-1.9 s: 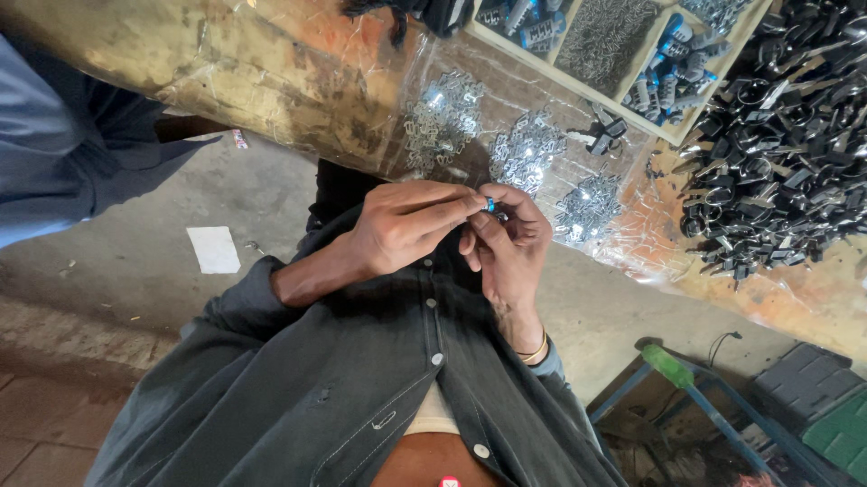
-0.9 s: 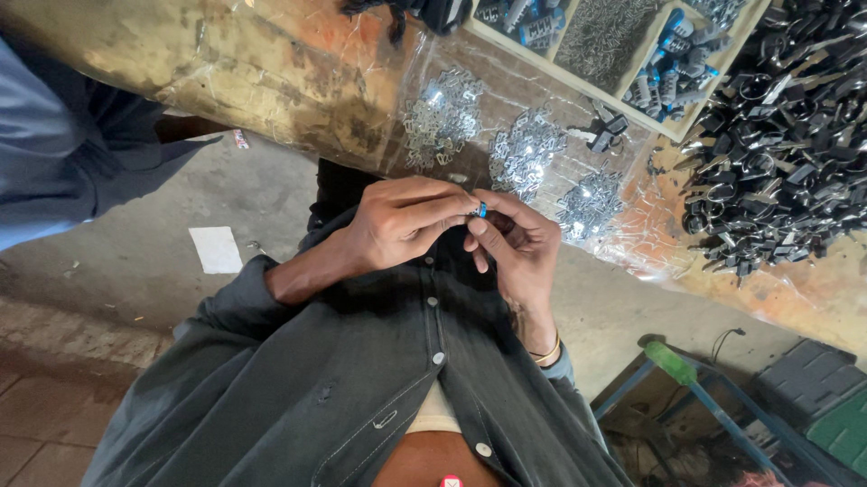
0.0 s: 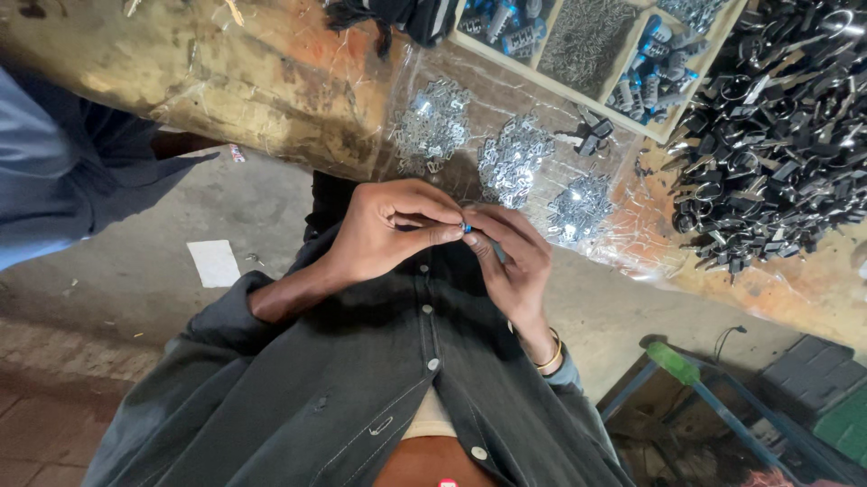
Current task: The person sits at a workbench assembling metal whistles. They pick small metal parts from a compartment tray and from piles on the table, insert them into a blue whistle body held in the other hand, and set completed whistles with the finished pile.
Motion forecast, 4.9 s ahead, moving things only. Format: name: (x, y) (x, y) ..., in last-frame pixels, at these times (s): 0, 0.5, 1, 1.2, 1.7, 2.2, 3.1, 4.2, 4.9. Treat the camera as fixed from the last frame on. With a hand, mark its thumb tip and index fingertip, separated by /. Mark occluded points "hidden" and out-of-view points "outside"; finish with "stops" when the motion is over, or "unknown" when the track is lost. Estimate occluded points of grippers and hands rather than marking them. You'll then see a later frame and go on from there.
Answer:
small grey metal cylinder with blue end: (465, 227) (463, 224) (484, 212) (481, 210) (534, 251) hidden hidden hidden hidden
small grey metal cylinder with blue end: hidden hidden hidden hidden hidden hidden (740, 64) (601, 2) (593, 11)
black-headed keys on a ring: (589, 133) (589, 133) (601, 221) (523, 220) hidden hidden hidden hidden hidden
left hand: (450, 232)/(456, 217) (454, 227)/(405, 207) (467, 207)/(416, 191) (465, 204)/(415, 191) (449, 300)/(429, 266) (533, 205)/(532, 181) (753, 84)/(757, 62) (588, 21)/outside (587, 32)/outside
right hand: (467, 235)/(471, 215) (496, 215)/(502, 184) (599, 215)/(618, 208) (517, 223)/(527, 212) (584, 212)/(578, 202) (690, 152)/(700, 144) (624, 157)/(638, 135) (621, 19)/outside (611, 16)/outside

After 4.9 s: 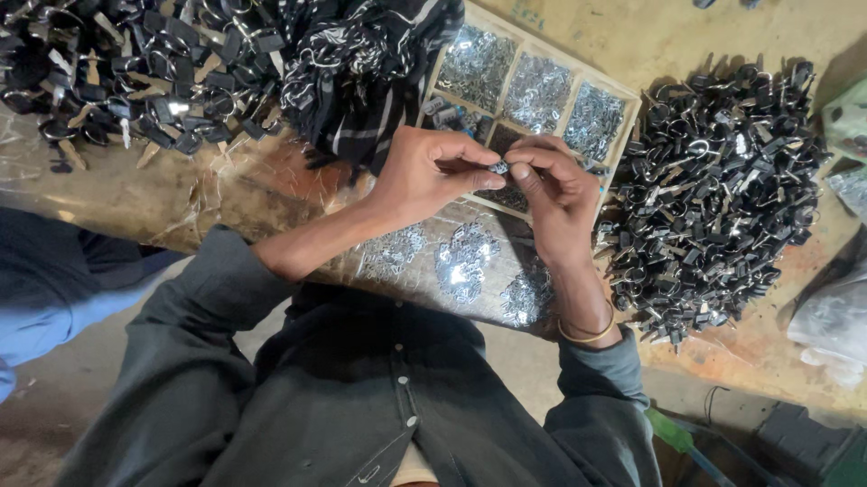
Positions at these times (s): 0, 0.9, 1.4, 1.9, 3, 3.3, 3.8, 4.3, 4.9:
right hand: (511, 170)/(511, 158) (516, 172)/(520, 162) (522, 167)/(521, 148) (528, 163)/(531, 151) (517, 170)/(521, 162) (513, 175)/(517, 167) (507, 174)/(511, 164) (522, 170)/(551, 123) (515, 176)/(547, 131)

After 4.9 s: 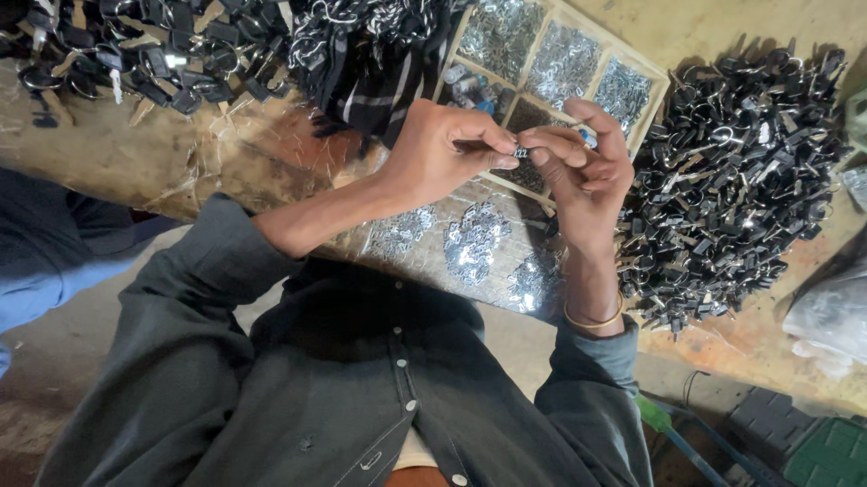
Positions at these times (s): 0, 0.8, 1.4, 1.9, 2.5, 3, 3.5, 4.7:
small grey metal cylinder with blue end: (520, 153) (518, 153) (517, 153) (521, 152) (521, 162) (435, 269) (421, 290) (383, 270)
left hand: (509, 155)/(511, 147) (508, 158)/(508, 147) (504, 158)/(507, 145) (501, 160)/(505, 146) (505, 169)/(505, 156) (421, 280)/(422, 260) (411, 301)/(410, 287) (377, 281)/(369, 269)
right hand: (533, 152)/(570, 105) (529, 158)/(566, 105) (533, 157)/(578, 101) (539, 157)/(602, 107) (562, 232)/(569, 218) (456, 309)/(469, 296) (461, 313)/(468, 302) (410, 288)/(415, 271)

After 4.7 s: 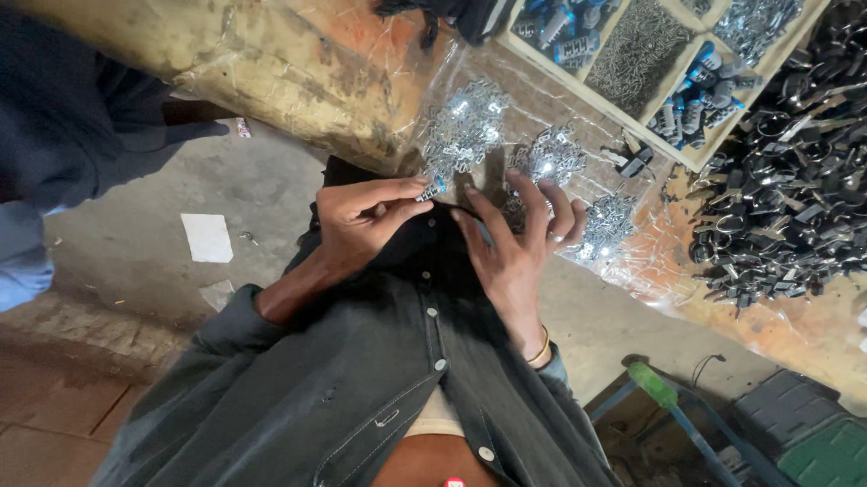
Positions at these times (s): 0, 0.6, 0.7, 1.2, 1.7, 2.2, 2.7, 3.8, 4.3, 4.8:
small grey metal cylinder with blue end: (431, 189) (464, 207) (465, 208) (456, 206) (454, 208) (482, 220) (476, 222) (485, 232) (478, 222) (484, 220)
left hand: (422, 203)/(415, 186) (453, 220)/(451, 201) (452, 220)/(450, 201) (443, 218)/(441, 203) (442, 224)/(439, 205) (467, 234)/(469, 215) (463, 234)/(463, 215) (465, 243)/(470, 228) (463, 234)/(464, 215) (467, 232)/(469, 214)
right hand: (459, 214)/(470, 193) (490, 222)/(496, 211) (484, 222)/(492, 215) (458, 219)/(472, 203) (495, 224)/(502, 220) (489, 233)/(509, 226) (527, 248)/(545, 241) (495, 249)/(509, 242) (532, 254)/(536, 253) (486, 233)/(505, 227)

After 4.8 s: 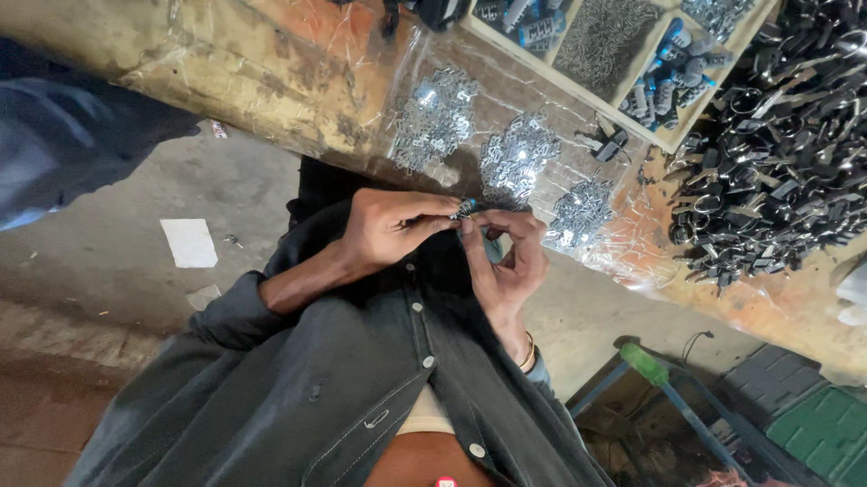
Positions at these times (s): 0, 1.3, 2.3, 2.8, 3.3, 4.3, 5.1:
small grey metal cylinder with blue end: (465, 210) (454, 192) (479, 218) (478, 203) hidden hidden hidden
black-headed keys on a ring: (607, 142) (607, 142) (604, 149) (517, 210) hidden hidden (614, 139)
left hand: (448, 223)/(449, 204) (435, 207)/(437, 190) (472, 221)/(481, 202) (466, 198)/(445, 183) (433, 298)/(435, 275) (665, 118)/(656, 82) (598, 50)/(620, 14)
right hand: (467, 222)/(485, 215) (456, 211)/(475, 202) (595, 161)/(622, 151) (513, 224)/(524, 209) (742, 182)/(753, 153) (736, 216)/(736, 223) (606, 153)/(625, 138)

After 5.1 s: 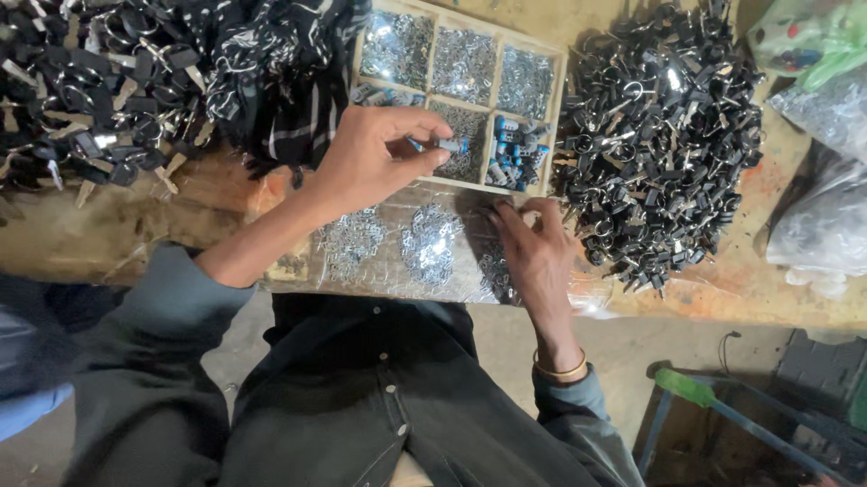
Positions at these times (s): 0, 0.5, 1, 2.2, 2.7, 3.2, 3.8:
small grey metal cylinder with blue end: (452, 145) (444, 133) (445, 128) (442, 139) (441, 139) (449, 133) (442, 139)
right hand: (496, 218)/(502, 203) (447, 162)/(452, 144) (467, 124)/(466, 115) (457, 142)/(453, 125) (455, 141)/(450, 125) (466, 139)/(467, 125) (455, 137)/(452, 127)

